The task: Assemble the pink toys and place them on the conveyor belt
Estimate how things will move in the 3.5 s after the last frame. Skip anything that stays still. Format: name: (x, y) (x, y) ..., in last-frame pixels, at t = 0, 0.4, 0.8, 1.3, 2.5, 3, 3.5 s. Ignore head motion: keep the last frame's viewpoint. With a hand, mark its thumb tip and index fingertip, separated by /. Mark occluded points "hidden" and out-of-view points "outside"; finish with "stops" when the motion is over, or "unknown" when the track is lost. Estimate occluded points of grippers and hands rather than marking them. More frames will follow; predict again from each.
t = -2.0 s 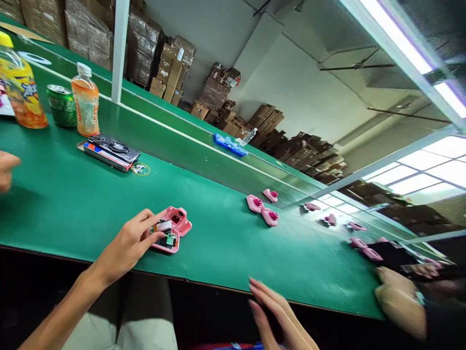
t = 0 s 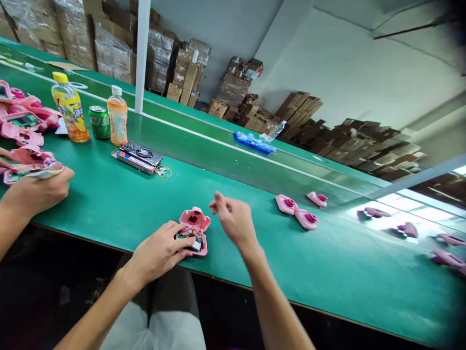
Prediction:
pink toy camera: (193, 233) (192, 229) (185, 222) (172, 205) hidden (254, 266) (239, 267)
left hand: (188, 250)/(196, 243) (190, 248)/(194, 227) (160, 223)/(163, 206) (152, 195)/(166, 189) (62, 183)/(63, 166) (251, 262)/(240, 248) (234, 258)/(225, 247)
right hand: (206, 205)/(202, 219) (183, 210)/(192, 214) (189, 206)/(178, 204) (185, 193)/(176, 186) unknown

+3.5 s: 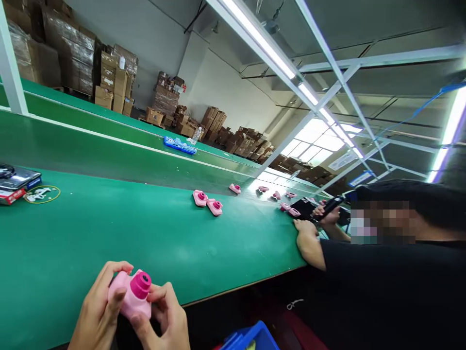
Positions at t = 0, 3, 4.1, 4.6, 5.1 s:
left hand: (120, 289)/(128, 270) outside outside unknown
right hand: (131, 315)/(137, 307) outside outside outside outside

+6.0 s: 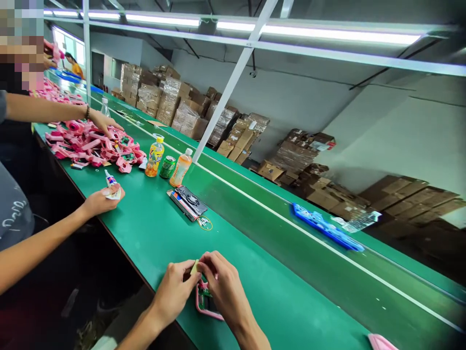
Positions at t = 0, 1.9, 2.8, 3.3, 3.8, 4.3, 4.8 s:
pink toy camera: (208, 297) (222, 282) (214, 280) (222, 280) (233, 306) (233, 300) (219, 281)
small silver battery: (195, 267) (215, 306) (211, 303) (216, 299) (220, 316) hidden hidden
left hand: (206, 268)/(210, 277) (211, 312)/(215, 302) (204, 287)/(206, 296) (204, 311)/(217, 297) (208, 317)/(227, 309) (193, 278)/(201, 260) (199, 259)/(212, 259)
right hand: (201, 259)/(199, 269) outside/(227, 322) (222, 313)/(204, 306) (220, 329)/(201, 302) (200, 232)/(213, 248) (232, 278)/(226, 268) (219, 258)/(209, 241)

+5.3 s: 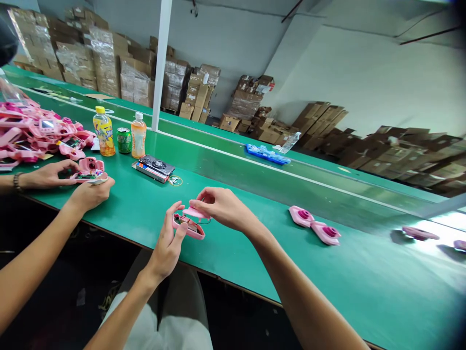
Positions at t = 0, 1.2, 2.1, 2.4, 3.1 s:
pink toy camera: (190, 222) (175, 207) (167, 205) (169, 205) (171, 206)
left hand: (184, 220)/(182, 204) (188, 210)/(174, 191) (170, 203)/(166, 189) (165, 202)/(165, 191) (163, 198)/(163, 195)
right hand: (189, 202)/(195, 208) (185, 193)/(191, 192) (175, 200)/(181, 208) (175, 202)/(181, 212) (175, 203)/(183, 203)

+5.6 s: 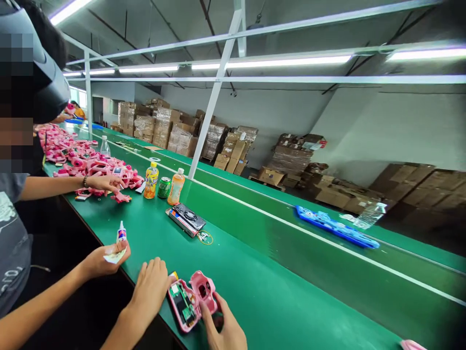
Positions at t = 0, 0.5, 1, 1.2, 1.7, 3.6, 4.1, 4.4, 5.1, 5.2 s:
pink toy camera: (192, 299) (196, 299) (187, 309) (189, 313) (193, 315) (205, 301) (200, 300) stops
small silver battery: (173, 277) (179, 278) (185, 278) (184, 280) (183, 283) (199, 320) (194, 318) (198, 311) (192, 319) (192, 321)
left hand: (170, 274)/(165, 274) (187, 277)/(189, 279) (187, 275)/(199, 279) (189, 282)/(199, 284) (191, 284)/(197, 275) (197, 323)/(203, 319) (197, 327)/(203, 317) (190, 298)/(194, 300) (189, 301)/(190, 310) (189, 300)/(190, 310)

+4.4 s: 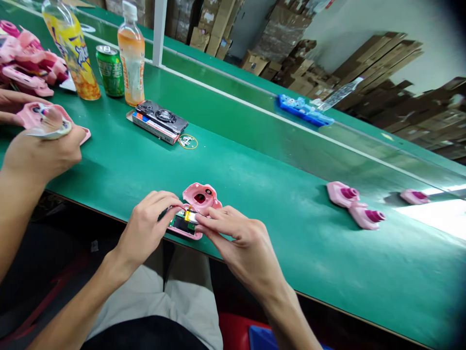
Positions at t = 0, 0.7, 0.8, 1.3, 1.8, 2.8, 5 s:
pink toy camera: (194, 211) (195, 211) (194, 211) (195, 211) (194, 216) (180, 183) (403, 223)
small silver battery: (192, 217) (185, 223) (186, 225) (187, 225) (196, 232) hidden hidden
left hand: (180, 208)/(186, 207) (180, 209)/(182, 216) (180, 209)/(182, 216) (183, 221)/(187, 214) (176, 235)/(191, 224) (147, 176)/(169, 153) unknown
right hand: (200, 223)/(186, 222) (192, 232)/(181, 230) (192, 233)/(182, 229) (197, 237)/(182, 232) (209, 223)/(199, 229) (182, 180)/(168, 171) (404, 230)/(413, 233)

